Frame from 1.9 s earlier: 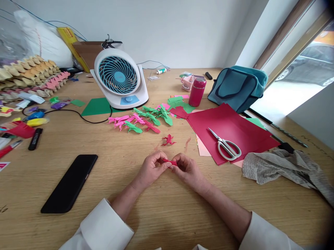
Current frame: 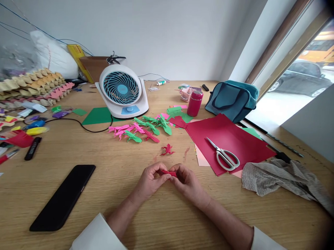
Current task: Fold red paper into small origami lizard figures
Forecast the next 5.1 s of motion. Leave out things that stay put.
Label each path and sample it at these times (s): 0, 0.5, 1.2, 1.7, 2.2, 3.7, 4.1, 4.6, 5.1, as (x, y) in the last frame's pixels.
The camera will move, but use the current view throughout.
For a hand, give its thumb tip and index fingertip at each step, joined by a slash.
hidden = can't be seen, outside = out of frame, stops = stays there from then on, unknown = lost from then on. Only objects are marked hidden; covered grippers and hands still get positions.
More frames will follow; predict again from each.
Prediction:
left hand: (171, 174)/(167, 177) (171, 172)/(167, 177) (169, 171)/(167, 177) (167, 172)/(172, 170) (170, 174)/(171, 174) (168, 173)/(169, 172) (169, 172)/(169, 172) (170, 173)/(168, 175) (168, 173)/(168, 174)
right hand: (169, 177)/(171, 177) (172, 177)/(176, 182) (171, 177)/(171, 180) (172, 174)/(174, 179) (172, 175)/(172, 182) (172, 175)/(173, 183) (172, 175)/(172, 182) stops

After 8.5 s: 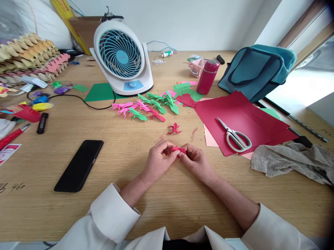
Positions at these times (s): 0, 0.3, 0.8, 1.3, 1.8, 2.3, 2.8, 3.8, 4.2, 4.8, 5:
folded red origami paper: (179, 150) (179, 151) (177, 154) (178, 154) (179, 153) (178, 154) (177, 157) (178, 150) stops

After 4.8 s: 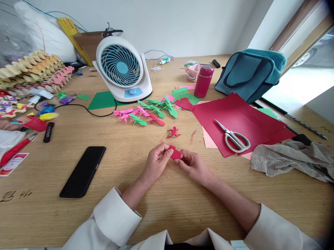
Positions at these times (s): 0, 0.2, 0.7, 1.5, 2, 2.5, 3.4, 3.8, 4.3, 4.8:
left hand: (174, 150)/(173, 157) (174, 150)/(173, 153) (171, 148)/(174, 152) (171, 147)/(171, 146) (175, 151)/(175, 145) (177, 152)/(176, 154) (175, 156)/(176, 152) (176, 156)/(176, 150) (175, 152)/(171, 153) (177, 155)/(176, 158)
right hand: (175, 161)/(181, 165) (174, 161)/(181, 166) (178, 158)/(181, 156) (180, 157)/(179, 153) (179, 157)/(177, 156) (179, 156)/(178, 154) (182, 151)/(181, 151) (181, 152)/(178, 154) (176, 157)/(179, 156) (176, 160)/(180, 164)

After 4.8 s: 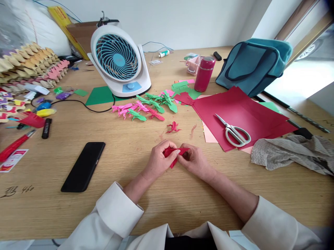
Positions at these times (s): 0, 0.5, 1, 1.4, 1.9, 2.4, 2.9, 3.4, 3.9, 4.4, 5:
folded red origami paper: (175, 154) (171, 154) (174, 161) (172, 162) (170, 164) (172, 163) (173, 157) (173, 154) (172, 154) (171, 157) (173, 155)
left hand: (177, 150)/(176, 153) (173, 146)/(169, 149) (176, 152)/(171, 153) (175, 154)/(173, 152) (173, 159)/(177, 156) (170, 161)/(180, 156) (182, 161)/(180, 155) (177, 154)/(180, 151) (176, 151)/(179, 151) (175, 151)/(178, 153) (174, 148)/(175, 148)
right hand: (176, 154)/(180, 159) (184, 146)/(182, 143) (186, 149)/(177, 150) (183, 152)/(176, 152) (183, 157)/(179, 159) (183, 155)/(181, 157) (183, 154)/(182, 156) (182, 153)/(180, 151) (183, 151)/(181, 151) (183, 150)/(181, 153) (184, 148)/(180, 148)

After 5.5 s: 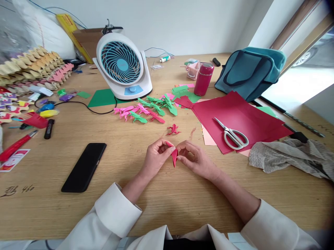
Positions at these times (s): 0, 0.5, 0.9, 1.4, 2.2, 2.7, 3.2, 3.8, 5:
folded red origami paper: (174, 156) (175, 152) (175, 156) (179, 154) (183, 156) (183, 157) (183, 160) (178, 162) (180, 151)
left hand: (175, 148)/(173, 149) (176, 149)/(176, 147) (177, 150)/(175, 150) (176, 149)/(175, 148) (175, 152)/(180, 150) (175, 152)/(182, 149) (176, 154)/(184, 153) (175, 153)/(179, 155) (178, 153)/(178, 153)
right hand: (177, 158)/(176, 153) (177, 158)/(177, 154) (178, 157)/(176, 154) (180, 157)/(178, 149) (183, 151)/(181, 145) (183, 149)/(182, 145) (182, 151)/(180, 145) (181, 153)/(178, 149) (181, 149)/(182, 147)

